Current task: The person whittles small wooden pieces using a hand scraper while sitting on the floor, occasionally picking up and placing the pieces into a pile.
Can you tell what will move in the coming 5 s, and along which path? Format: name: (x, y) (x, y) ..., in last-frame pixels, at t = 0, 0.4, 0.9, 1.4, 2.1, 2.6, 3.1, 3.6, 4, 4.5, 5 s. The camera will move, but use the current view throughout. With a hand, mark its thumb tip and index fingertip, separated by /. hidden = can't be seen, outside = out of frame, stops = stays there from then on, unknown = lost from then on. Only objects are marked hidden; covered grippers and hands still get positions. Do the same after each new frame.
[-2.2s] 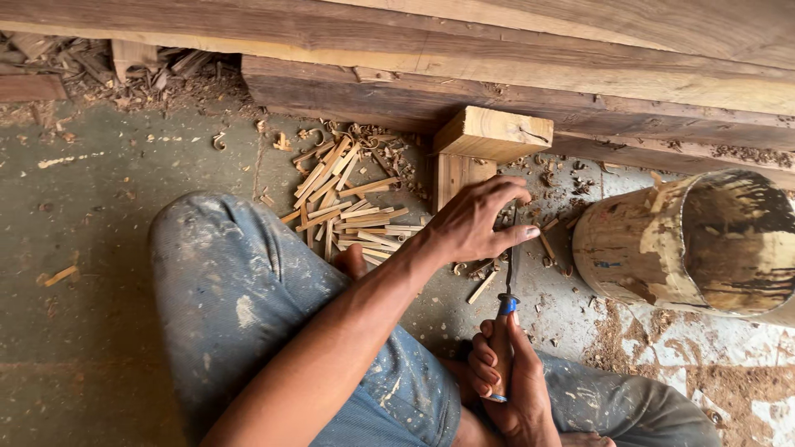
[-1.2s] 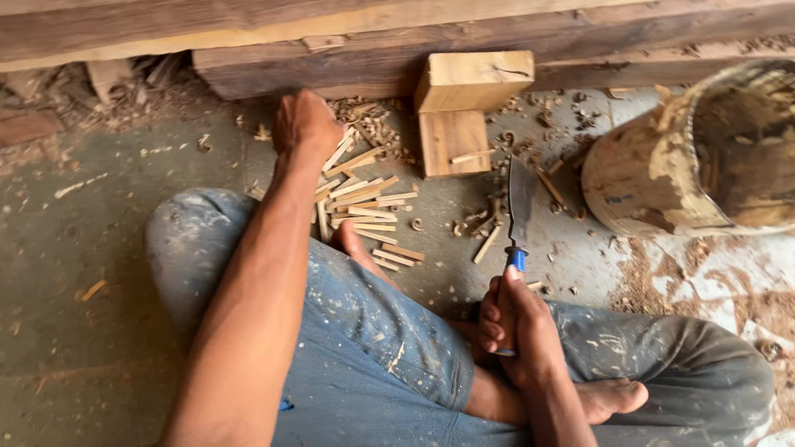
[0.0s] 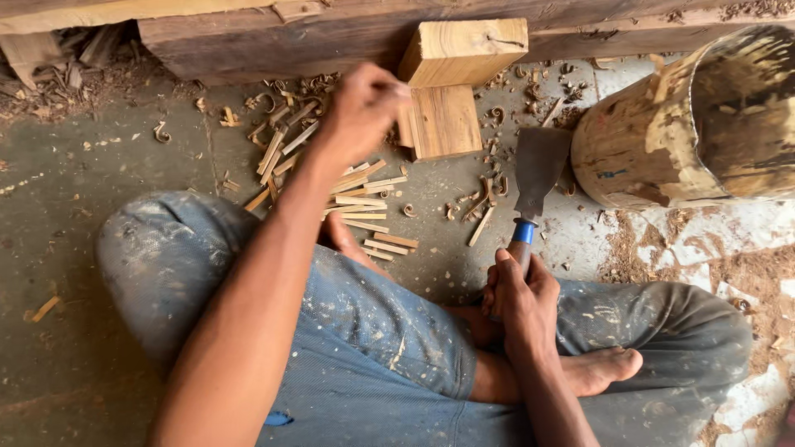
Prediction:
metal scraper with blue-collared handle: (525, 225) (526, 221) (527, 226) (523, 224) (479, 232) (461, 239) (458, 239) (455, 235) (453, 232) (454, 231) (453, 224)
short flat wooden stick: (405, 124) (401, 114) (418, 136) (422, 124) (427, 109) (432, 109) (429, 105) (425, 112) stops
left hand: (411, 88)/(401, 88) (401, 82)/(395, 83) (416, 104)/(411, 105) (428, 94)/(420, 94) (432, 116)/(419, 122) (435, 112)/(414, 126) (433, 110)/(412, 124) (418, 168)/(398, 191) (412, 164)/(396, 183) (419, 161)/(403, 183) (420, 158)/(407, 178)
right hand: (504, 255)/(501, 266) (504, 254)/(500, 267) (504, 255)/(500, 270) (501, 256)/(498, 268) (482, 259)/(473, 249) (467, 262)/(454, 270) (465, 260)/(452, 275) (464, 256)/(450, 262) (460, 251)/(450, 252) (461, 250)/(448, 269) (459, 241)/(453, 278)

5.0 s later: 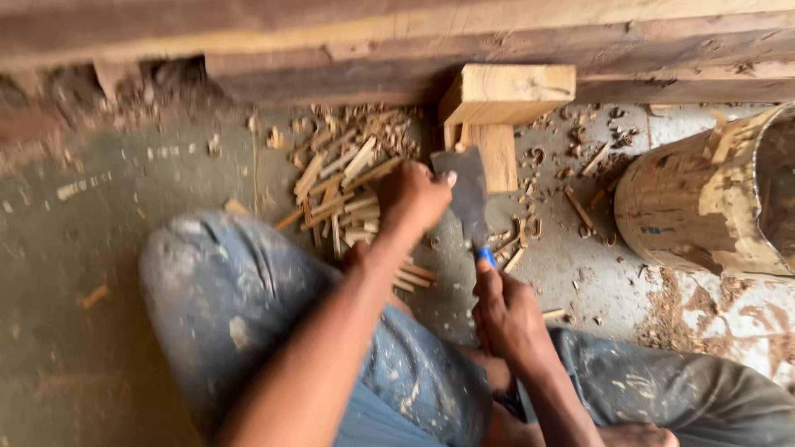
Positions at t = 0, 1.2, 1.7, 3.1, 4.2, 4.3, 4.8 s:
metal scraper with blue-collared handle: (481, 250) (485, 230) (484, 259) (520, 250) (485, 220) (510, 217) (540, 270)
left hand: (455, 182)/(440, 201) (461, 165)/(442, 182) (453, 173)/(438, 193) (451, 121)/(443, 149) (461, 146)/(442, 167) (450, 134)/(436, 153) (466, 148)/(454, 142)
right hand: (486, 267)/(476, 303) (488, 239)/(480, 276) (486, 250)/(480, 286) (523, 263)/(501, 292) (494, 226)/(486, 268) (511, 237)/(500, 282) (550, 287)/(514, 308)

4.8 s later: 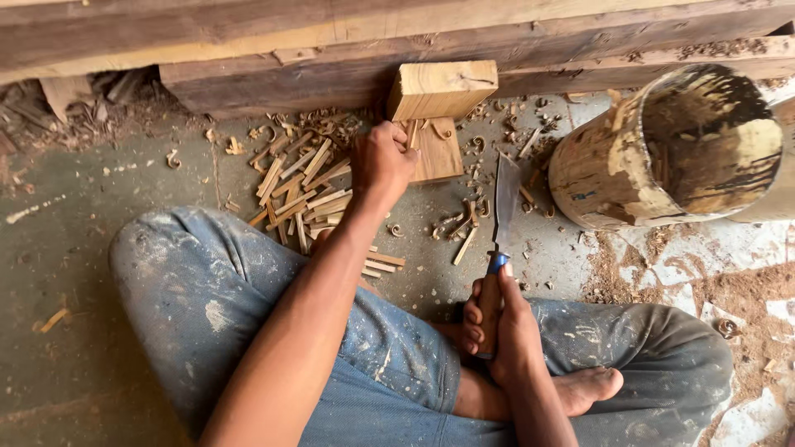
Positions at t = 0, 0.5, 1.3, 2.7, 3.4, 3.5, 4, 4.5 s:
metal scraper with blue-collared handle: (499, 255) (505, 251) (512, 249) (505, 248) (513, 243) (515, 244) (500, 243) (505, 245)
short flat wooden stick: (412, 134) (500, 144) hidden hidden hidden hidden hidden hidden
slender tan wooden stick: hidden hidden hidden (415, 164) (452, 163) stops
left hand: (421, 150)/(409, 144) (484, 170)/(493, 164) (324, 138)/(325, 132) (393, 174)/(400, 171) (425, 163)/(435, 160) (422, 161)/(432, 162) (430, 165)/(434, 162) (429, 170)/(433, 164)
right hand: (509, 269)/(480, 293) (510, 261)/(480, 285) (522, 261)/(489, 286) (499, 271)/(487, 286) (491, 270)/(499, 276) (487, 270)/(500, 271) stops

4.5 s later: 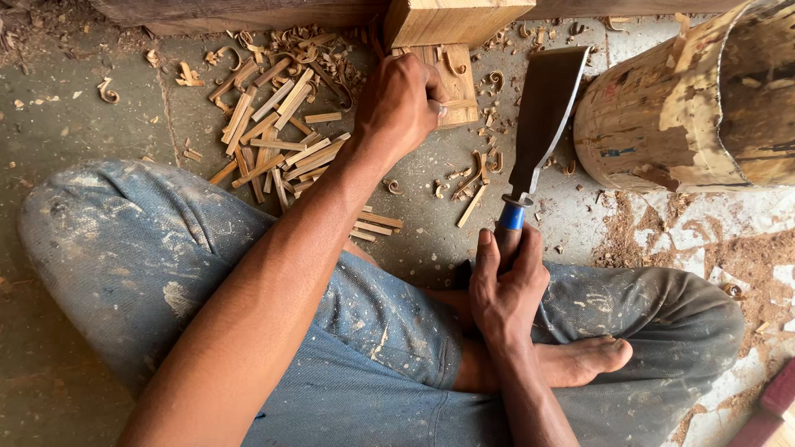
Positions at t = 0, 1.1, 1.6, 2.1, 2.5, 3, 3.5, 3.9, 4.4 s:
metal scraper with blue-collared handle: (517, 204) (509, 200) (534, 201) (546, 201) (547, 198) (546, 199) stops
slender tan wooden stick: (455, 104) (459, 99) (464, 85) (487, 70) (482, 80) (430, 47) (445, 71) (433, 67) (440, 74)
left hand: (428, 106)/(433, 99) (431, 103)/(435, 94) (432, 88)/(439, 80) (468, 71)/(470, 74) (456, 78)/(459, 71) (403, 66)/(405, 62) (447, 91)/(448, 75) (432, 80)/(438, 53) (436, 88)/(443, 71)
right hand: (489, 232)/(505, 230) (482, 232)/(493, 234) (507, 227)/(503, 245) (516, 226)/(508, 245) stops

